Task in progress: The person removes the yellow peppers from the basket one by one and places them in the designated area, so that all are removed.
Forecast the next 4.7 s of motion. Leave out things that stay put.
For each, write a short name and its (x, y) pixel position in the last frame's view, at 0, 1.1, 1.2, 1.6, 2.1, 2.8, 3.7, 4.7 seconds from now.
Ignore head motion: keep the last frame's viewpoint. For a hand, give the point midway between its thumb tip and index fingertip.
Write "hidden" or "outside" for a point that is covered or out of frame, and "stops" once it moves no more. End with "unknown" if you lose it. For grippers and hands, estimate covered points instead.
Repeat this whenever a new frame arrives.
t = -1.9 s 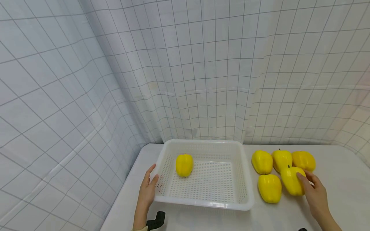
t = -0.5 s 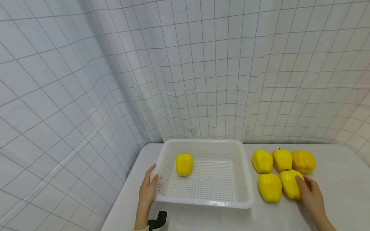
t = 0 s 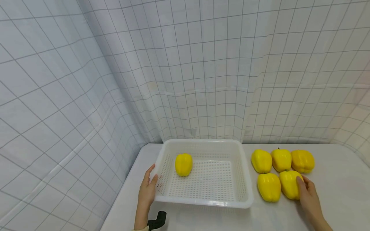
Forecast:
right hand: (297, 175) (300, 175) (301, 175) (304, 175) (292, 167) (253, 153) (206, 149) (182, 152)

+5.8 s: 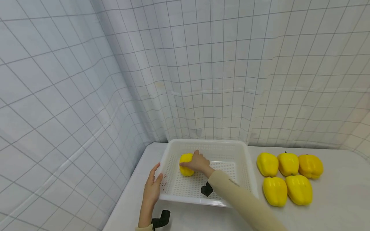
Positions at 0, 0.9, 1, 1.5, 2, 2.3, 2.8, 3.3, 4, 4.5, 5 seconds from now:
yellow bell pepper: (187, 164) (188, 165) (188, 165) (190, 167) (195, 169) (197, 169) (197, 165) (199, 159) (215, 151) (237, 149) (259, 151)
right hand: (182, 160) (183, 161) (183, 161) (184, 164) (188, 165) (190, 165) (190, 161) (194, 155) (209, 147) (230, 145) (252, 146)

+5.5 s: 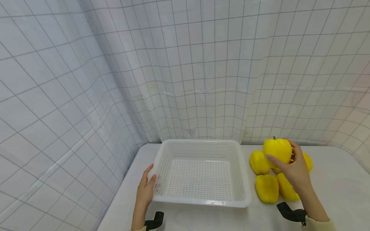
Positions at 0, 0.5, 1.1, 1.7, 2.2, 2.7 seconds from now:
yellow bell pepper: (277, 153) (299, 160) (316, 173) (315, 184) stops
right hand: (272, 147) (296, 158) (314, 169) (314, 180) (313, 182) (312, 182)

